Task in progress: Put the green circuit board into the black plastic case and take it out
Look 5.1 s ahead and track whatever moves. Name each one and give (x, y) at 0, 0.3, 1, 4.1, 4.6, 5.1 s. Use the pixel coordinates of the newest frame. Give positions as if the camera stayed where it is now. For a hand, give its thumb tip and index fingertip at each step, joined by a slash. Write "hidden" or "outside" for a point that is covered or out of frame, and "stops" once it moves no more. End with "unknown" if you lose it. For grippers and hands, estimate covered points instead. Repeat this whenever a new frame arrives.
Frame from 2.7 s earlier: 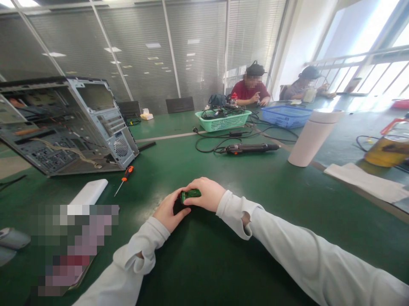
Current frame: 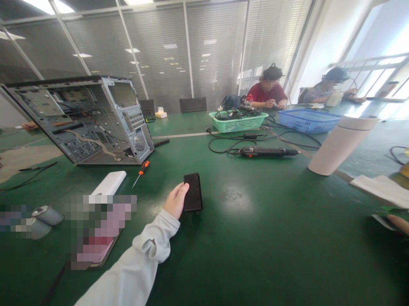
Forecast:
black plastic case: (192, 192) (194, 191) (213, 189) hidden hidden (314, 209)
green circuit board: hidden hidden outside hidden hidden (317, 203)
left hand: (191, 182)/(192, 186) (193, 183)/(193, 185) (204, 193)/(198, 186) (191, 184)/(195, 185) (191, 184)/(195, 186) (195, 186)/(196, 187)

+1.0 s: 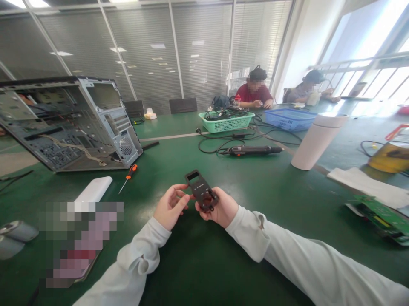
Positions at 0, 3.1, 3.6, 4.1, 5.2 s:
black plastic case: (201, 190) hidden hidden (295, 204) (204, 199)
green circuit board: (378, 217) hidden hidden (297, 197) (200, 192)
left hand: (191, 195)/(187, 189) (179, 187)/(183, 188) (178, 187)/(183, 188) (183, 189)/(184, 189) (195, 208)/(192, 184)

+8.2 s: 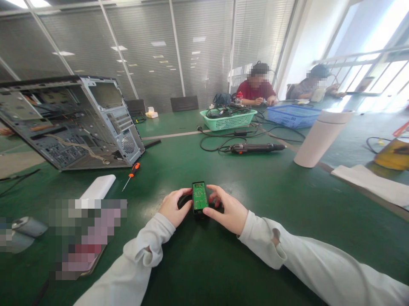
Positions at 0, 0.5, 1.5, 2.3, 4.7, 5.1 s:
black plastic case: (199, 201) (198, 196) (204, 200) (197, 199) (178, 201) (181, 195)
green circuit board: (199, 196) (203, 193) (205, 195) (204, 190) (390, 217) (390, 217)
left hand: (191, 200)/(193, 191) (196, 200)/(191, 180) (202, 209)/(195, 193) (203, 210)/(197, 194) (172, 190)/(189, 181) (179, 185)/(185, 186)
right hand: (203, 213)/(206, 188) (204, 213)/(206, 184) (209, 203)/(203, 186) (204, 192)/(200, 186) (307, 217)/(308, 191) (187, 202)/(195, 191)

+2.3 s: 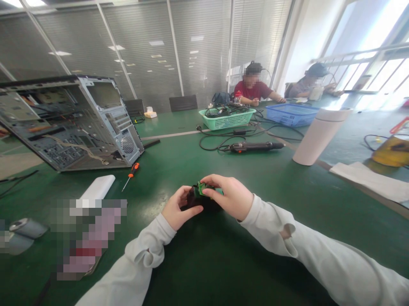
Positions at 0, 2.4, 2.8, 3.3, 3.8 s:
black plastic case: (197, 198) (178, 200) (181, 194) (199, 189) (192, 192)
green circuit board: (204, 189) (388, 212) stops
left hand: (203, 208)/(197, 193) (172, 189)/(189, 180) (179, 185)/(185, 186) (179, 181)/(182, 178) (172, 178)/(184, 182)
right hand: (204, 191)/(200, 184) (307, 214)/(307, 188) (187, 201)/(195, 190) (201, 188)/(188, 193) (194, 185)/(192, 188)

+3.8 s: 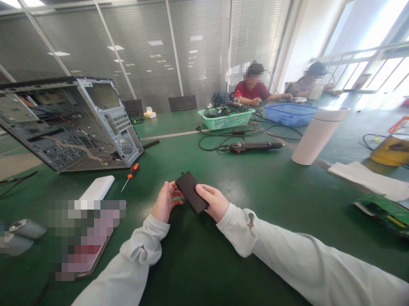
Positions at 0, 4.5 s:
black plastic case: (191, 192) (291, 201)
green circuit board: (385, 214) (289, 194)
left hand: (171, 179)/(182, 183) (176, 191)/(178, 184)
right hand: (192, 186)/(191, 189) (293, 207)/(296, 191)

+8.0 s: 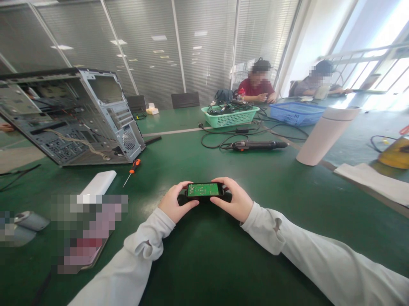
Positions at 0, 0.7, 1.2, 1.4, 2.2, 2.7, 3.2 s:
black plastic case: (204, 192) (199, 196) (186, 198) (187, 198) (191, 187) stops
green circuit board: (203, 190) (199, 192) (194, 191) (197, 189) (213, 193) (215, 194) (223, 195)
left hand: (197, 201)/(193, 185) (197, 205)/(193, 189) (197, 206)/(194, 189) (197, 206)/(193, 190) (188, 196)/(182, 186) stops
right hand: (213, 198)/(213, 183) (202, 197)/(198, 186) (191, 197)/(193, 189) (192, 188)/(195, 181) (213, 178)/(211, 178) (212, 187)/(195, 192) (216, 188)/(203, 187)

